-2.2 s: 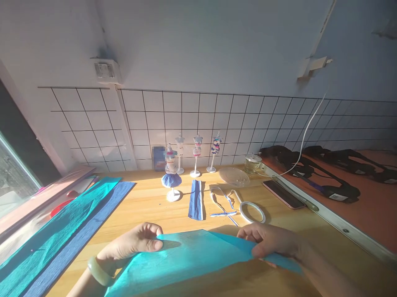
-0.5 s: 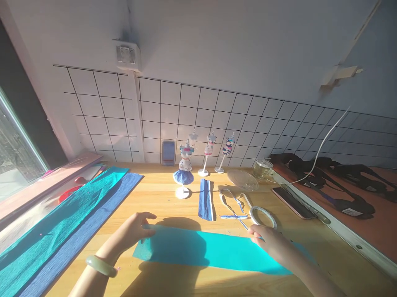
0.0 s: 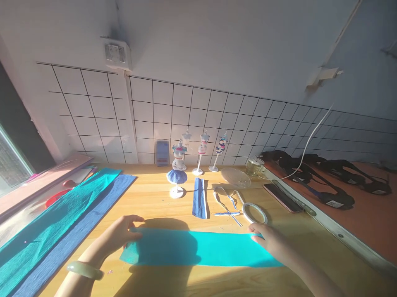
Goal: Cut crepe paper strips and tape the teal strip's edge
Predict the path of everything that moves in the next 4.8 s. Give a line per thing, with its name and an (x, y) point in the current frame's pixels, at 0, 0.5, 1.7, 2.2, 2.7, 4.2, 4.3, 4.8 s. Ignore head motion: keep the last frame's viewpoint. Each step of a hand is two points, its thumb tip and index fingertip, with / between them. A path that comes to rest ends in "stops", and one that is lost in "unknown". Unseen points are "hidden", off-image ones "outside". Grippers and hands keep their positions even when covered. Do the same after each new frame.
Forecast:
short blue crepe paper strip: (200, 198) (200, 198) (179, 223) (186, 227) (189, 226) (190, 229) (191, 229) (178, 213)
left hand: (141, 233)/(144, 221) (156, 219)/(152, 206) (182, 226)/(185, 235) (189, 227)/(190, 230) (192, 229)/(192, 232) (191, 231)/(190, 243) (191, 233)/(191, 242) (170, 214)/(165, 212)
right hand: (256, 237)/(252, 236) (209, 221)/(201, 212) (177, 260)/(182, 264) (194, 223)/(204, 223) (202, 217)/(204, 210) (215, 203)/(213, 208) (216, 203)/(214, 209) (211, 206)/(209, 212)

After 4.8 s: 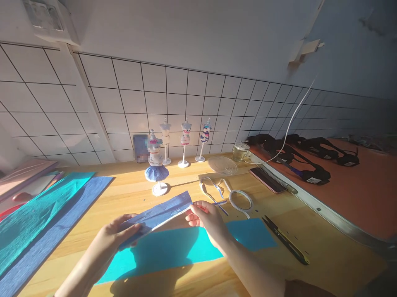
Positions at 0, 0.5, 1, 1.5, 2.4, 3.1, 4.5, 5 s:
short blue crepe paper strip: (155, 217) (104, 211) (81, 206) (81, 210) stops
white tape roll: (241, 200) (241, 200) (241, 200) (241, 200) (241, 200) (241, 200) (243, 198) (206, 224)
thin blue and white paper scraps: (216, 196) (216, 196) (216, 196) (216, 196) (212, 197) (215, 174) (215, 171) (215, 171)
left hand: (143, 220)/(141, 216) (84, 214)/(81, 210) (75, 218)/(47, 216) (69, 220)/(54, 216) (146, 229)/(147, 220) (145, 229)/(149, 222) (140, 224)/(144, 220) (155, 232)/(171, 240)
right hand: (191, 204)/(191, 209) (185, 210)/(186, 223) (185, 212)/(196, 235) (181, 223)/(180, 236) (210, 208)/(206, 200) (214, 175)/(214, 174) (243, 205)/(243, 202) (198, 239)/(200, 246)

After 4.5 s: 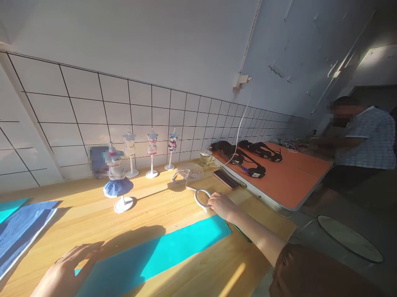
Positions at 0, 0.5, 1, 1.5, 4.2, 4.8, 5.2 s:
white tape roll: (203, 199) (162, 230) (128, 250) (134, 255) outside outside outside
left hand: (95, 251)/(102, 245) (112, 253)/(131, 256) (117, 263)/(122, 279) (121, 269)/(118, 279) outside outside outside
right hand: (206, 205)/(206, 203) (161, 247)/(163, 254) (143, 262)/(140, 275) (145, 261)/(141, 272) outside outside outside

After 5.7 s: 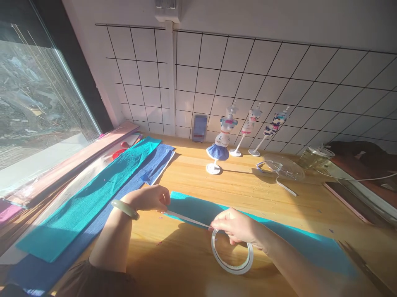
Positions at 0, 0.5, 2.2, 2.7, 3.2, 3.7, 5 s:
left hand: (165, 210)/(167, 206) (163, 211)/(165, 206) (163, 207)/(157, 213) (165, 210)/(162, 212) (162, 206)/(162, 208) (161, 206)/(159, 210) (159, 211)/(157, 213)

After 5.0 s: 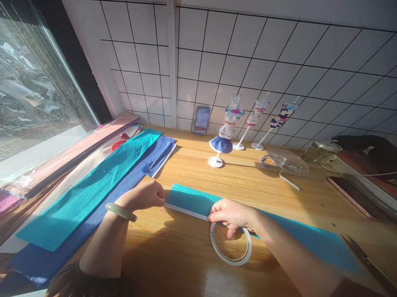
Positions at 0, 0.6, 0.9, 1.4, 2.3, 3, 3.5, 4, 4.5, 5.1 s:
white tape roll: (231, 240) (230, 240) (230, 240) (230, 240) (238, 242) (247, 248) (247, 250) (245, 250) stops
left hand: (160, 202)/(158, 205) (160, 203)/(159, 205) (160, 201)/(156, 201) (185, 200)/(182, 203) (195, 211)/(183, 205) (192, 212)/(183, 202) stops
right hand: (210, 221)/(215, 222) (210, 220)/(215, 222) (210, 221)/(215, 222) (210, 220)/(213, 221) (221, 214)/(222, 222) (227, 221)/(242, 229) (229, 226)/(238, 235) stops

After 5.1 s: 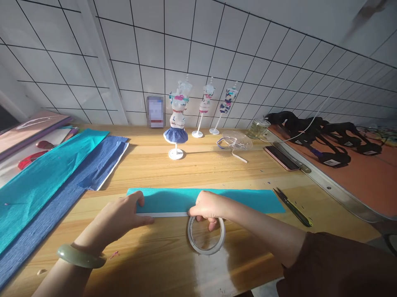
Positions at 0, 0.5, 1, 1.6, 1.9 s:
teal crepe paper strip: (205, 201) (205, 201) (197, 200) (200, 197) (207, 200)
white tape roll: (206, 232) (205, 231) (206, 230) (207, 229) (219, 228)
left hand: (153, 217)/(140, 208) (156, 209)/(140, 209) (183, 211)/(178, 214) (184, 210)/(184, 216) (184, 210)/(183, 216)

